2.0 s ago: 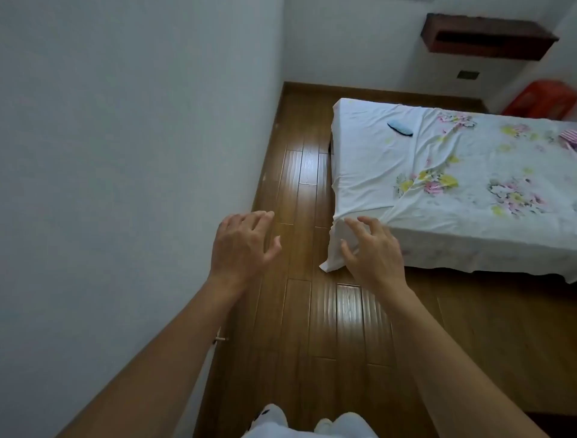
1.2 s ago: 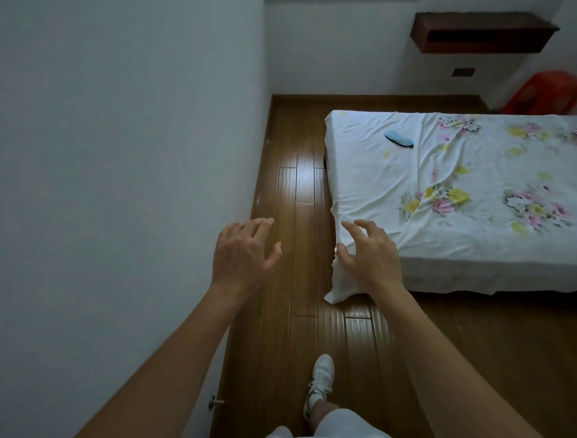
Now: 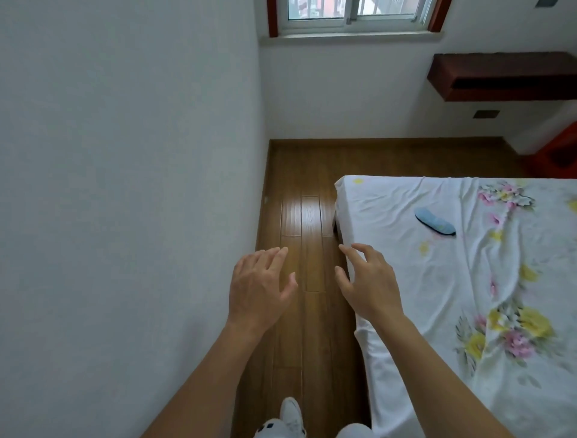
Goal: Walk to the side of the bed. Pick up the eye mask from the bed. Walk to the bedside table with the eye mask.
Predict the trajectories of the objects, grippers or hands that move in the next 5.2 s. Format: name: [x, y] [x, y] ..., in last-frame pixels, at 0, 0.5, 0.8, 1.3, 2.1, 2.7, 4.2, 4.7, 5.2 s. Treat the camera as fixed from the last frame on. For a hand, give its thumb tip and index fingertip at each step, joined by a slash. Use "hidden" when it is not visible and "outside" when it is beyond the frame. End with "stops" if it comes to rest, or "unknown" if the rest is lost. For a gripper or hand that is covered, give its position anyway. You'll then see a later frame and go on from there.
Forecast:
light blue eye mask with black lining: [435, 222] [435, 222] [435, 222] [435, 222] [435, 222] [435, 222] [460, 148] [467, 130] [466, 127]
left hand: [292, 275]/[283, 252] [297, 199]/[293, 184] [319, 156]/[317, 144] [375, 127]/[376, 120] [423, 147]/[430, 145] [424, 209]/[433, 207] [456, 146]/[460, 152] [464, 133]/[471, 137] [472, 122]/[472, 136]
right hand: [337, 269]/[343, 248] [336, 205]/[342, 192] [349, 167]/[355, 159] [395, 146]/[402, 141] [438, 177]/[451, 176] [441, 226]/[451, 222] [470, 148]/[472, 151] [471, 142]/[475, 121] [476, 139]/[481, 119]

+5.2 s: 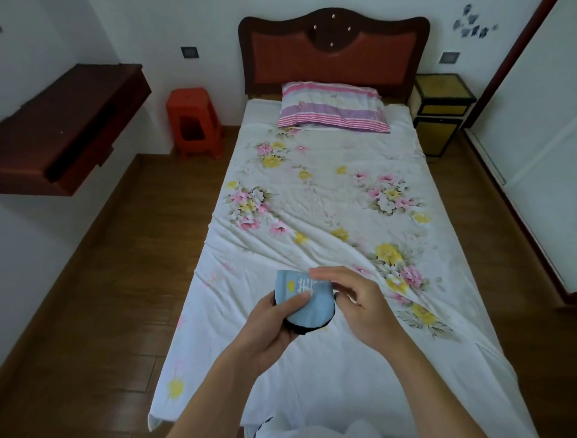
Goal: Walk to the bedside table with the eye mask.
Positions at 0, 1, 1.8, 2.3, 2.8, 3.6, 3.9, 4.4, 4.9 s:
light blue eye mask with black lining: [305, 299] [348, 319] outside outside outside outside outside outside outside
left hand: [310, 294]/[312, 290] [354, 323]/[352, 316] outside outside outside outside outside outside outside
right hand: [339, 298]/[310, 278] [389, 329]/[383, 326] outside outside outside outside outside outside outside

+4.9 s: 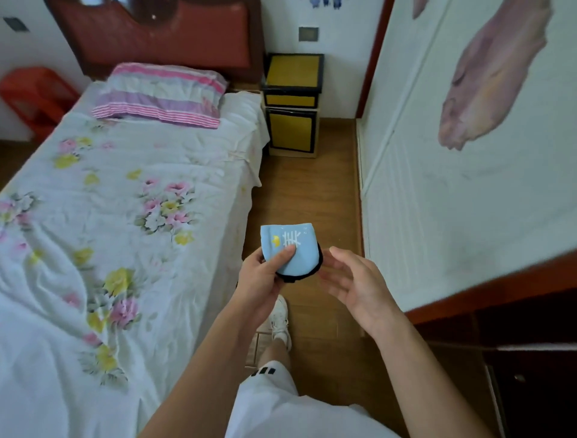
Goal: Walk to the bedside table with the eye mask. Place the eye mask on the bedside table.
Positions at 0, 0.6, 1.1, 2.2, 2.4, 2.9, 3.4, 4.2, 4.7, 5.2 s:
light blue eye mask with black lining: [290, 250] [258, 111] [275, 57] outside outside [275, 13] [283, 52] [287, 69] [289, 65] [293, 58]
left hand: [295, 248]/[293, 243] [257, 105]/[259, 111] [276, 53]/[275, 58] outside/[283, 1] outside [275, 9]/[277, 16] [282, 48]/[282, 53] [288, 67]/[281, 68] [291, 74]/[291, 68] [294, 66]/[294, 60]
right hand: [327, 252]/[320, 254] [278, 109]/[275, 116] [294, 53]/[291, 63] outside/[303, 8] outside [299, 7]/[298, 13] [297, 56]/[302, 60] [298, 82]/[305, 77] stops

